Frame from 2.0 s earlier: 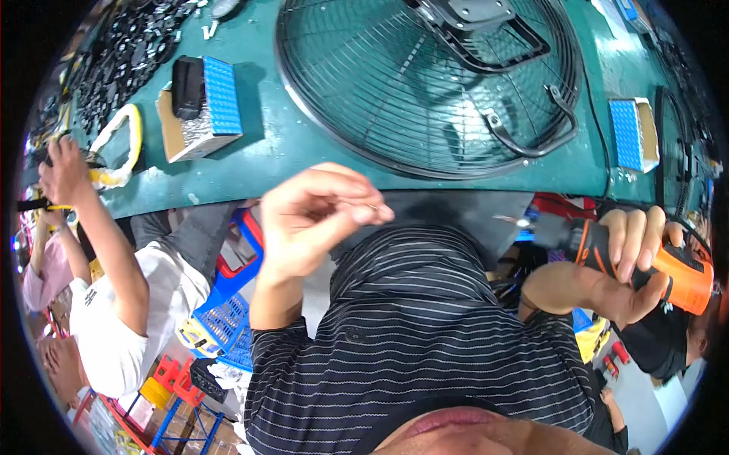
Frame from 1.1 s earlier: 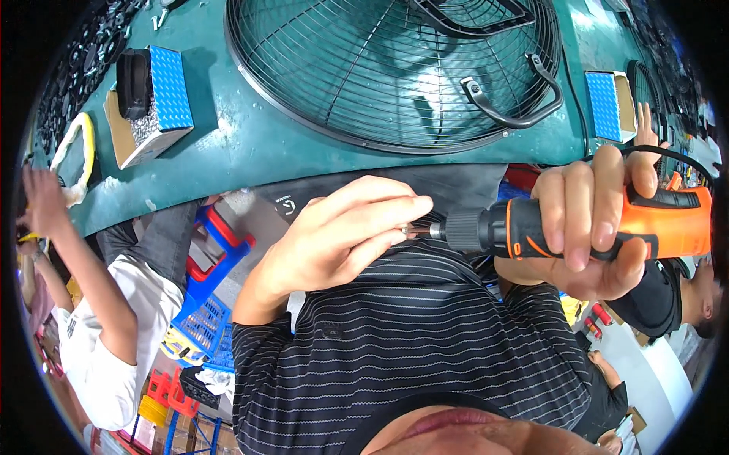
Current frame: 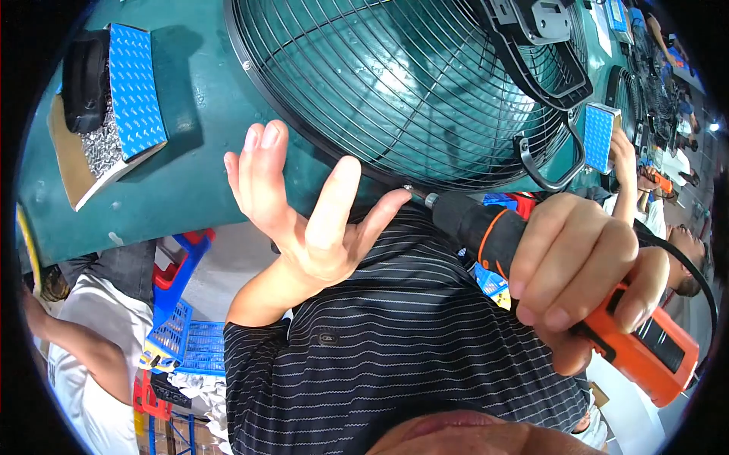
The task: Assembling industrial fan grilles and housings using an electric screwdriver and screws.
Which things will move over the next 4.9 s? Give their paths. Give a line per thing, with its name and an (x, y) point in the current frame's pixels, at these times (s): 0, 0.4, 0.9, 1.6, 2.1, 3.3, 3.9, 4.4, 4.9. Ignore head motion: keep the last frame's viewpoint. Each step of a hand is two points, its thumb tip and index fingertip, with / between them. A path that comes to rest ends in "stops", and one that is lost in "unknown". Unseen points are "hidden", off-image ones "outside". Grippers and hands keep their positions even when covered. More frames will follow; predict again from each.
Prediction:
orange and black electric screwdriver: (549, 282) (582, 267) (582, 272) (533, 288) (628, 236) (548, 133) (545, 130) stops
black wire fan grille with motor housing: (410, 68) (410, 68) (410, 68) (410, 68) (410, 68) (410, 68) (531, 4) outside hidden
small silver screw: (408, 188) (386, 182) (369, 193) hidden hidden hidden hidden hidden hidden
left hand: (402, 191)/(357, 157) (393, 188)/(348, 140) (394, 189)/(347, 128) (373, 187)/(316, 131) (361, 168)/(292, 101) (508, 169)/(548, 143) unknown
right hand: (550, 375)/(622, 322) (543, 371)/(645, 264) (516, 335)/(656, 222) (409, 300)/(425, 261) (553, 265)/(599, 195) (556, 121)/(546, 111) (561, 122)/(553, 104) (560, 120)/(551, 109) (554, 117)/(546, 101)

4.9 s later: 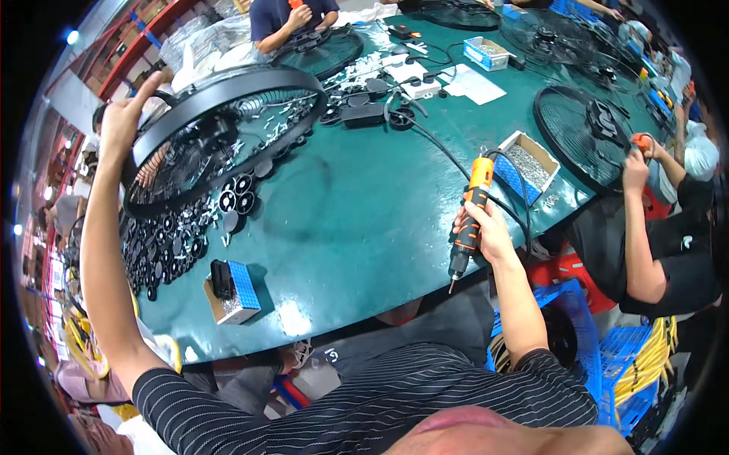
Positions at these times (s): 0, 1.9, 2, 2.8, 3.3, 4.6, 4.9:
orange and black electric screwdriver: (470, 220) (472, 184) stops
black plastic fan rim ring: hidden hidden hidden hidden (556, 349) (348, 225) (359, 227)
left hand: (149, 84)/(149, 100) (207, 202)/(189, 199) (216, 209)/(197, 204) (365, 279)/(362, 270) (373, 295)/(373, 286) (246, 310)/(266, 283) (244, 306)/(264, 281)
right hand: (468, 205)/(464, 198) (471, 235)/(488, 216) (469, 246)/(486, 228) (501, 395)/(513, 390) (602, 350)/(628, 337) (493, 199)/(460, 215) (498, 201)/(456, 217)

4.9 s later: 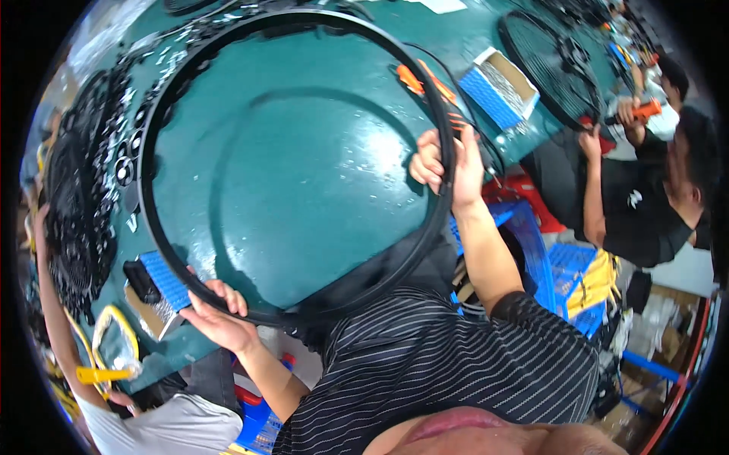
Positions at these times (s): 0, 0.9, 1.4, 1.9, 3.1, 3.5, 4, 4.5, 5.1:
black plastic fan rim ring: (296, 168) (311, 203) (285, 225) (262, 205) (299, 186) (203, 138) (215, 172) (220, 131) (252, 95)
left hand: (178, 310)/(188, 266) (172, 303)/(196, 262) (181, 298)/(199, 256) (187, 304)/(208, 280) (140, 162)/(171, 111) (105, 235)/(116, 262) (230, 245)/(229, 265) (331, 261)/(291, 285) (276, 281)/(186, 261)
right hand: (475, 126)/(424, 144) (479, 118)/(422, 132) (474, 115)/(427, 127) (471, 121)/(427, 127) (459, 10)/(428, 13) (456, 201)/(440, 200) (360, 225)/(352, 193) (388, 232)/(365, 195) (423, 144)/(409, 103)

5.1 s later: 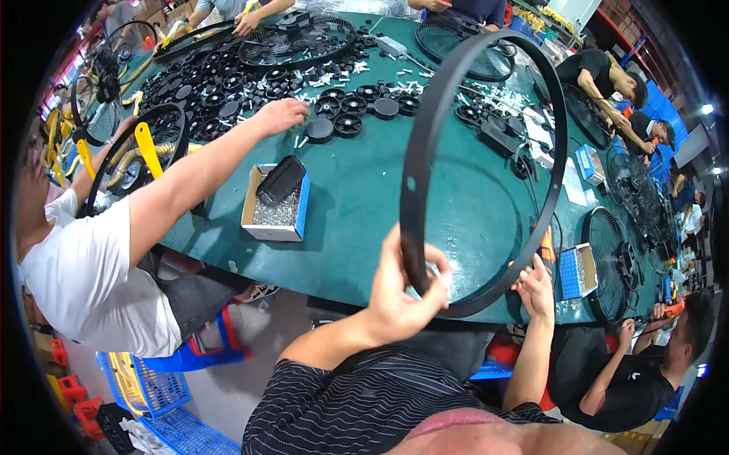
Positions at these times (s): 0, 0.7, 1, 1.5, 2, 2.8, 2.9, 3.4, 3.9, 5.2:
black plastic fan rim ring: (484, 173) (437, 198) (447, 216) (436, 232) (432, 220) (440, 227) stops
left hand: (439, 275)/(409, 211) (348, 243)/(333, 201) (330, 240)/(328, 204) (358, 269)/(338, 222) (370, 281)/(335, 228) (337, 255)/(317, 218) (343, 255)/(323, 220) (335, 249)/(317, 220) (346, 253)/(329, 221) (345, 255)/(330, 218)
right hand: (521, 275)/(525, 247) (522, 284)/(535, 257) (521, 298)/(534, 270) (512, 300)/(532, 273) (522, 296)/(534, 266) (547, 280)/(560, 295) (558, 303)/(571, 306) (600, 352)/(599, 378) (614, 325)/(623, 332) (481, 244)/(493, 237)

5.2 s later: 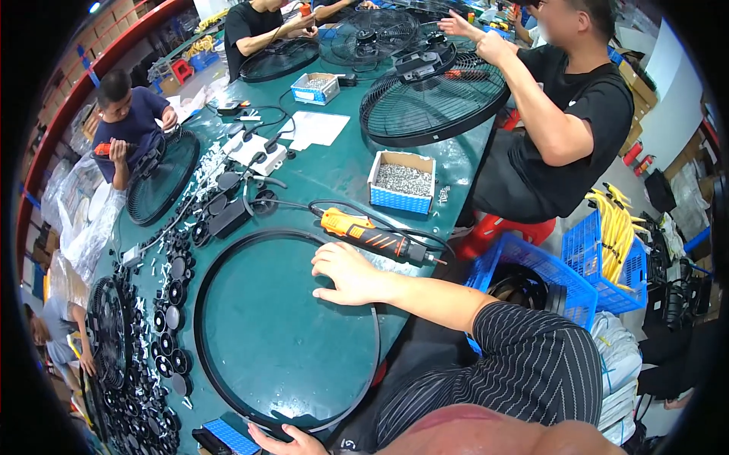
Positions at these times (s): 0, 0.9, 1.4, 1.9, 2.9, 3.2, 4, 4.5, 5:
black wire fan grille with motor housing: hidden hidden (351, 35) (291, 360) (280, 333) (283, 333) (285, 339) (284, 343) (284, 334)
left hand: (281, 424)/(247, 423) (278, 429)/(248, 434) (256, 409)/(221, 406) outside/(268, 445) (291, 432)/(255, 430) (286, 425)/(258, 415) (288, 425)/(259, 414) (285, 427)/(256, 415) (253, 421)/(232, 409)
right hand: (318, 294)/(318, 275) (375, 58)/(359, 13) (329, 29)/outside (96, 151)/(169, 144) (298, 330)/(227, 309) (302, 326)/(235, 317) (302, 329)/(236, 317) (302, 339)/(236, 318) (349, 237)/(337, 221)

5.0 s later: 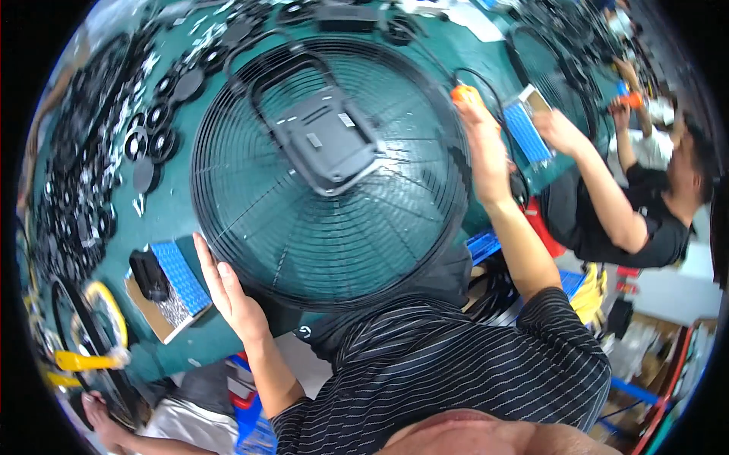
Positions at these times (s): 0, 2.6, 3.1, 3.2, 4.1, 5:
orange and black electric screwdriver: (467, 100) (467, 100) (467, 100) (467, 100) (467, 100) (478, 115)
black wire fan grille with motor housing: (330, 171) hidden hidden hidden (283, 193) (309, 174)
right hand: (476, 126)/(466, 104) (437, 271)/(444, 205) (440, 265)/(445, 206) (440, 265)/(446, 203) (444, 258)/(457, 197) (491, 139)/(490, 107)

